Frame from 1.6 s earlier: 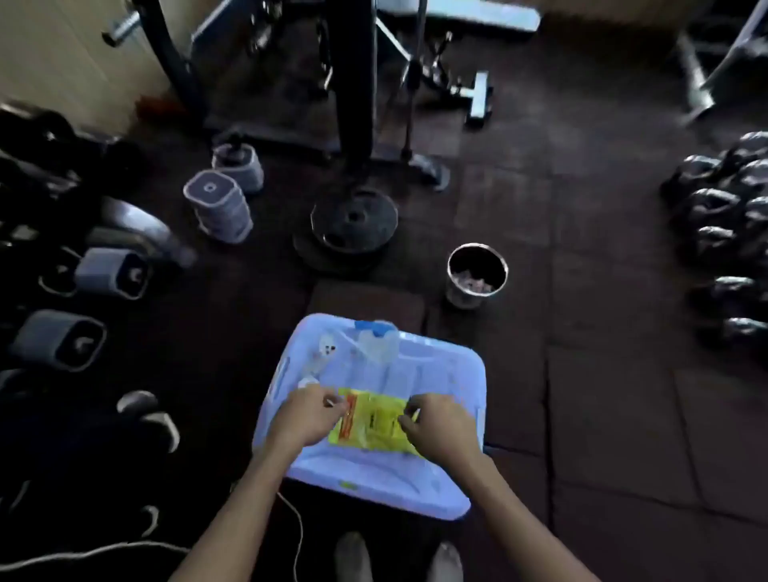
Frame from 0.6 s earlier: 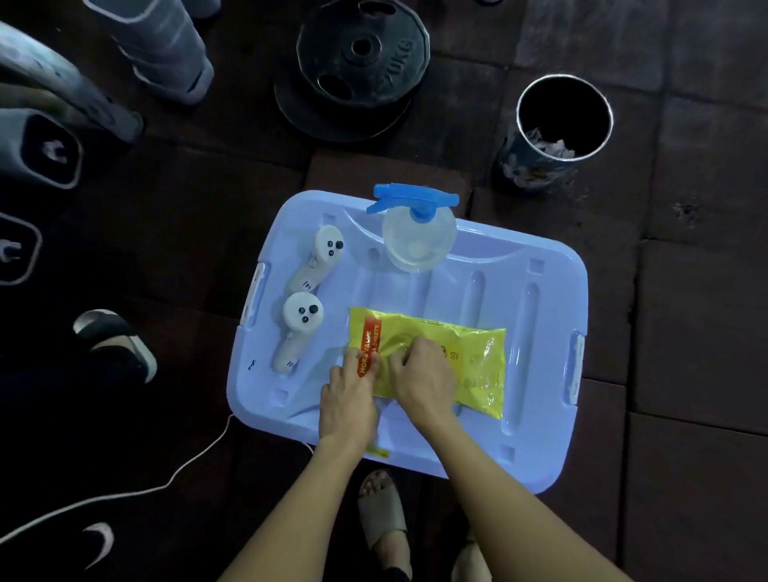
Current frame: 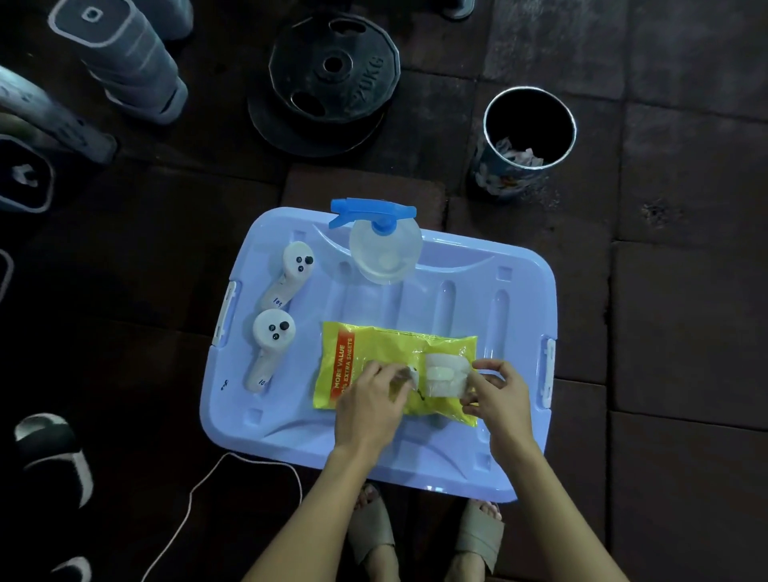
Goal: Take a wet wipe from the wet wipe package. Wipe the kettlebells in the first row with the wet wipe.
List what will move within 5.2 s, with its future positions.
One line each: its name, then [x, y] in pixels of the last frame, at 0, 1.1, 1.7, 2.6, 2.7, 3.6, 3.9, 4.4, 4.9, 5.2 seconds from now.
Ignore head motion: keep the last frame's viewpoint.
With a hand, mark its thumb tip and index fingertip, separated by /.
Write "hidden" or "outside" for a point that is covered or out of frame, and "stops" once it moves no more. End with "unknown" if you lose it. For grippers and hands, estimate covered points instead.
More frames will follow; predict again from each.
yellow wet wipe package: [397, 372] [398, 364] [396, 358] outside hidden hidden hidden hidden hidden hidden
white wet wipe: [412, 376] [311, 363] [349, 372] outside outside outside outside outside outside outside
left hand: [411, 378]/[407, 371] [283, 352]/[290, 357] [326, 347]/[332, 357] outside outside outside outside outside outside outside
right hand: [470, 377]/[472, 369] [378, 394]/[373, 379] [367, 388]/[365, 369] outside outside outside outside outside outside outside

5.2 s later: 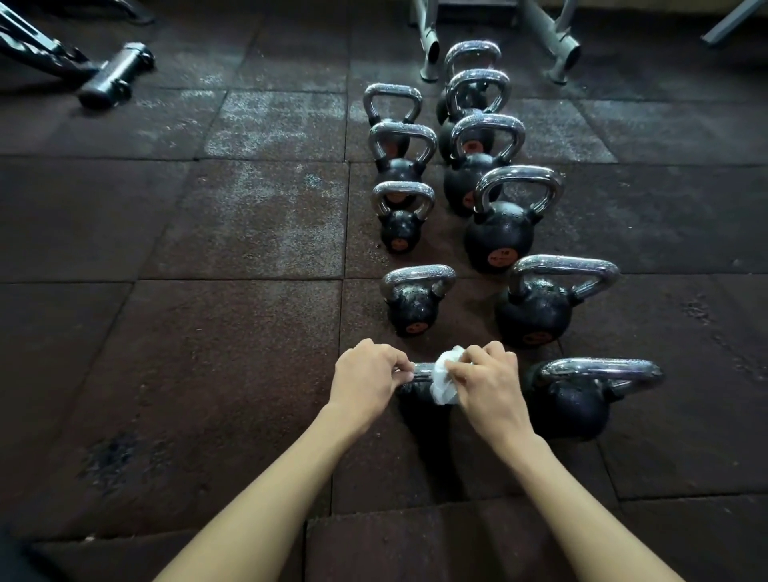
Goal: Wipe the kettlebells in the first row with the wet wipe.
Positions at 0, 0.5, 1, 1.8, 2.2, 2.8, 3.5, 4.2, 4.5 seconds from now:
white wet wipe: [446, 376] [456, 376] [458, 377] [417, 387] [463, 374] [465, 367] [399, 385] [440, 376] [415, 385]
small black kettlebell with chrome handle: [424, 391] [427, 394] [429, 390] [401, 394] [420, 391] [435, 395] [428, 397] [444, 394] [438, 391]
left hand: [414, 369]/[412, 360] [411, 364]/[416, 356] [432, 376]/[419, 369] [368, 383]/[371, 376] [414, 375]/[406, 367] [453, 362]/[459, 343] [401, 386]/[399, 372] [431, 378]/[433, 367] [409, 388]/[410, 374]
right hand: [454, 380]/[450, 381] [456, 378]/[456, 365] [460, 377]/[458, 364] [419, 379]/[421, 370] [470, 356]/[471, 351] [472, 355]/[471, 349] [431, 379]/[429, 358] [477, 382]/[474, 363] [463, 383]/[461, 366]

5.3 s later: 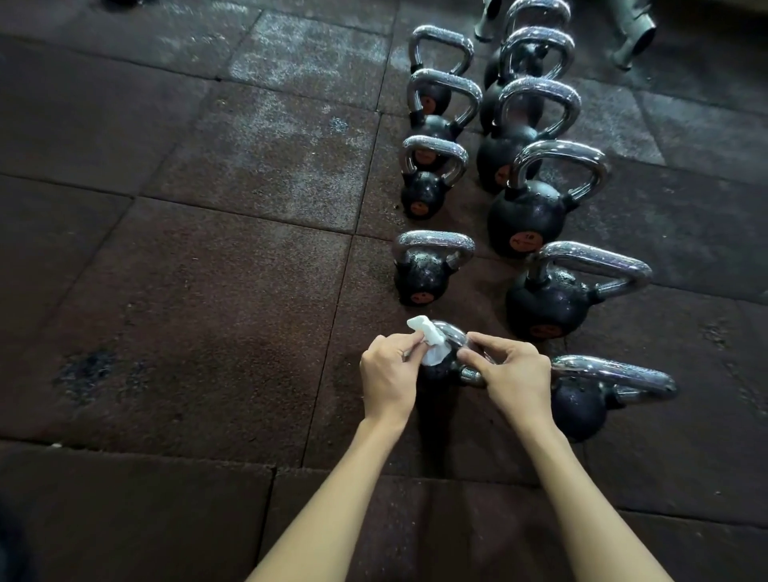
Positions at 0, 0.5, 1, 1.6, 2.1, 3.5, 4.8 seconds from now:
white wet wipe: [430, 338] [418, 328] [445, 352] [461, 371] [451, 381] [471, 364] [399, 339]
small black kettlebell with chrome handle: [446, 362] [439, 355] [425, 340] [424, 346] [425, 346] [404, 355] [403, 362]
left hand: [424, 345]/[418, 333] [414, 334]/[409, 323] [442, 354]/[432, 340] [455, 373]/[449, 360] [445, 385]/[440, 376] [384, 338]/[372, 345] [391, 349]/[385, 329]
right hand: [460, 351]/[468, 336] [452, 341]/[451, 331] [454, 352]/[447, 332] [464, 357]/[455, 342] [468, 360]/[455, 344] [466, 370]/[470, 370] [399, 345]/[395, 341]

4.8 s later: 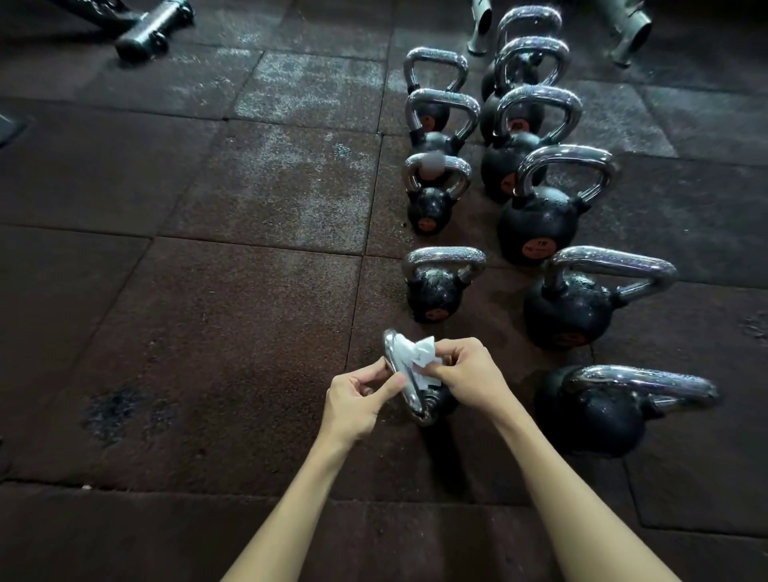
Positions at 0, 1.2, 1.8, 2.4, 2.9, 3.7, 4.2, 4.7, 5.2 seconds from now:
white wet wipe: [415, 360] [423, 379] [439, 401] [440, 405] [413, 344] [409, 350] [411, 361] [413, 364] [418, 382]
left hand: [408, 372]/[400, 352] [407, 361]/[404, 348] [406, 354]/[399, 343] [406, 359]/[398, 348] [405, 366]/[407, 353] [404, 368]/[408, 359] [402, 365]/[403, 355] stops
right hand: [416, 366]/[411, 363] [421, 382]/[420, 365] [439, 404]/[434, 393] [441, 412]/[434, 395] [411, 349]/[413, 342] [410, 348]/[407, 345] [403, 366]/[402, 346] [406, 364]/[401, 352] [416, 393]/[406, 385]

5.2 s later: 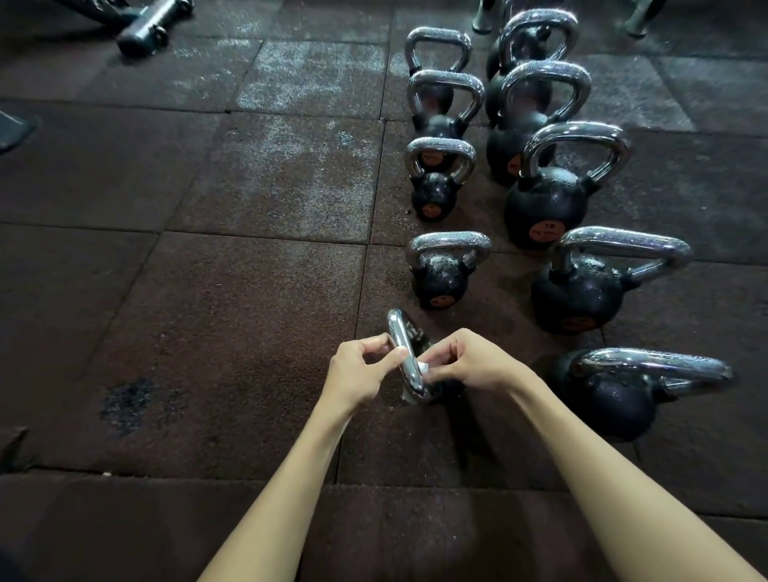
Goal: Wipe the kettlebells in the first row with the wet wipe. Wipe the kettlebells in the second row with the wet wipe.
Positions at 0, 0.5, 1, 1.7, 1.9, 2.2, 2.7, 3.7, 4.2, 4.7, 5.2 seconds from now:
white wet wipe: [422, 368] [432, 377] [523, 332] [528, 338] [522, 342] [512, 320] [481, 233] [456, 229] [468, 230] [488, 239] [466, 243]
small black kettlebell with chrome handle: [421, 361] [425, 364] [463, 370] [451, 373] [448, 370] stops
left hand: [408, 348]/[407, 343] [415, 353]/[413, 348] [496, 356]/[456, 291] [470, 362]/[449, 334] [469, 356]/[434, 350] [472, 354]/[454, 326] [427, 254]/[421, 232] [437, 237]/[440, 225] [438, 237]/[438, 225] [454, 242]/[457, 218] [426, 246]/[424, 234]
right hand: [421, 379]/[411, 372] [426, 383]/[418, 374] [527, 324]/[524, 321] [532, 334]/[531, 331] [529, 337]/[524, 335] [522, 317]/[514, 311] [492, 231]/[485, 221] [462, 233]/[461, 221] [464, 236]/[467, 232] [486, 236]/[493, 232] [462, 241]/[467, 237]

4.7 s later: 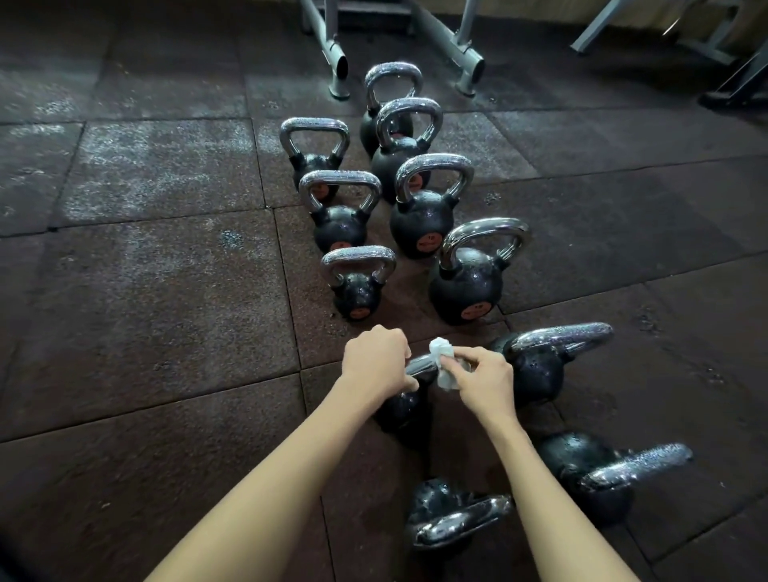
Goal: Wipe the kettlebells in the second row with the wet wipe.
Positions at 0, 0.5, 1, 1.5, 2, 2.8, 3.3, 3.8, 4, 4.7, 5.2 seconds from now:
white wet wipe: [444, 361] [424, 372] [408, 386] [449, 367] [439, 363] [398, 383] [412, 395] [402, 391] [410, 396] [411, 369] [406, 355]
small black kettlebell with chrome handle: [408, 391] [393, 397] [376, 404] [399, 398] [402, 405] [404, 400] [417, 401] [416, 400] [422, 401] [426, 384] [422, 382]
left hand: [416, 382]/[407, 347] [387, 394]/[377, 375] [360, 405]/[360, 381] [407, 387]/[396, 380] [438, 378]/[442, 335] [404, 377]/[405, 363] [418, 391]/[420, 372] [403, 384]/[402, 369] [409, 395]/[411, 378] [411, 365]/[398, 356] [406, 349]/[396, 339]
right hand: [442, 360]/[446, 352] [420, 372]/[422, 364] [405, 381]/[401, 378] [446, 365]/[447, 360] [440, 360]/[444, 371] [421, 378]/[418, 365] [454, 387]/[448, 373] [447, 379]/[442, 369] [462, 383]/[455, 372] [453, 377]/[451, 369] [447, 369]/[444, 359]

